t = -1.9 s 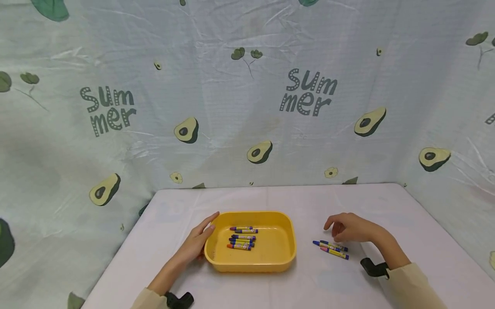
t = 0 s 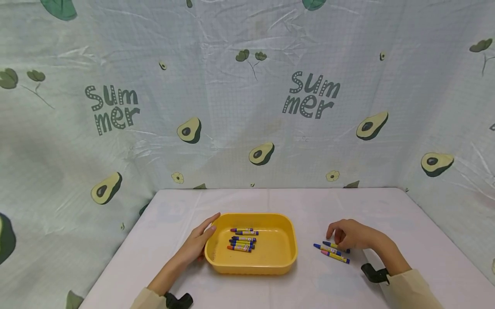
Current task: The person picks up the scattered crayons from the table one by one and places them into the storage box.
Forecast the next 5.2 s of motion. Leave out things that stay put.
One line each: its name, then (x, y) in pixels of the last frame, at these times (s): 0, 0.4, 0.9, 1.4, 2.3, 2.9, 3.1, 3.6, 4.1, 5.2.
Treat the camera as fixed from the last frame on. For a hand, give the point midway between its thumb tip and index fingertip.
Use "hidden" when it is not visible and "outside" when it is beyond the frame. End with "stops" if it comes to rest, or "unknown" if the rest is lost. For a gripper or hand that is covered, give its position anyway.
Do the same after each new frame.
dark blue crayon with yellow wrapper: (336, 246) (336, 246) (335, 243) (334, 241) (333, 234) (323, 222) (313, 216) (286, 209) (260, 217) (244, 238)
right hand: (330, 245) (330, 246) (328, 244) (329, 242) (327, 236) (316, 223) (307, 217) (281, 211) (252, 218) (237, 237)

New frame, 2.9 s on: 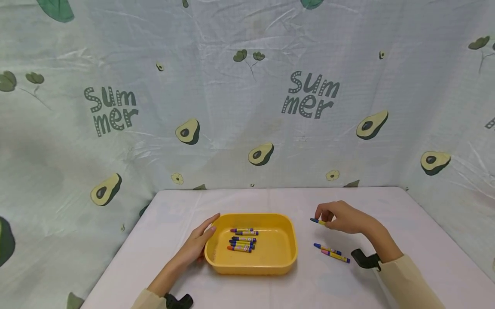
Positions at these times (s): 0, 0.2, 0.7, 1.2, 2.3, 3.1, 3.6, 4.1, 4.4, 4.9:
dark blue crayon with yellow wrapper: (323, 223) (312, 217) (285, 211) (259, 218) (244, 239) stops
right hand: (316, 224) (307, 218) (280, 212) (251, 219) (237, 238) (237, 235) (237, 234) (247, 228) (265, 224) (303, 226)

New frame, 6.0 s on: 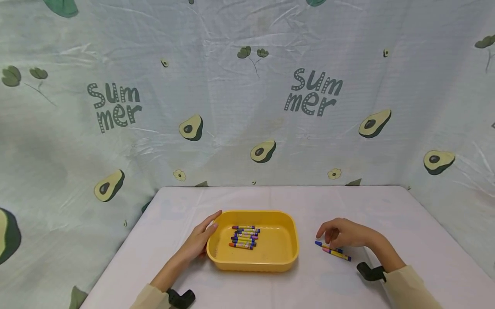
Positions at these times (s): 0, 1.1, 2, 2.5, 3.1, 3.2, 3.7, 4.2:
bright blue crayon with yellow wrapper: (329, 247) (328, 245) (327, 242) (328, 236) (327, 233) stops
right hand: (320, 243) (321, 244) (321, 244) (321, 238) (320, 235) stops

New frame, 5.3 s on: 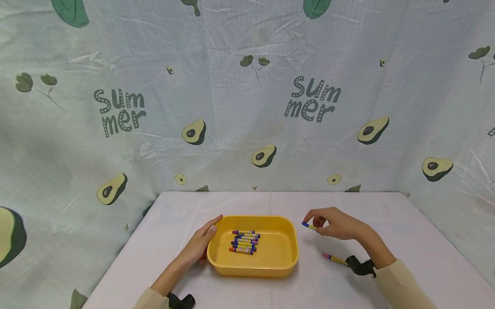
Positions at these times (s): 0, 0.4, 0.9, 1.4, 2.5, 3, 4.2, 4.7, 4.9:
bright blue crayon with yellow wrapper: (312, 227) (298, 219) (275, 220) (261, 223) (244, 241) stops
pink crayon with yellow wrapper: (336, 259) (336, 259) (336, 259) (336, 259) (336, 259) hidden (336, 255) (333, 248) (327, 240)
right hand: (306, 227) (292, 219) (271, 221) (256, 223) (238, 240) (268, 230) (329, 257) (325, 250) (319, 242)

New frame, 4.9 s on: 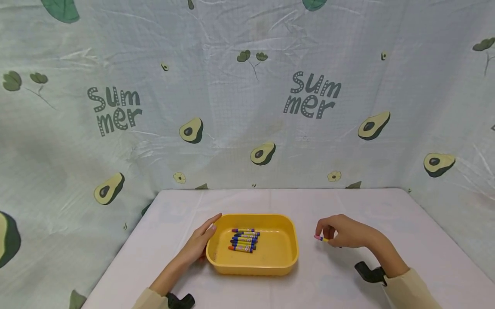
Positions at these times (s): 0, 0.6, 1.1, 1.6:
pink crayon with yellow wrapper: (326, 240) (272, 221) (245, 234) (244, 233)
right hand: (318, 242) (266, 223) (237, 233) (237, 234)

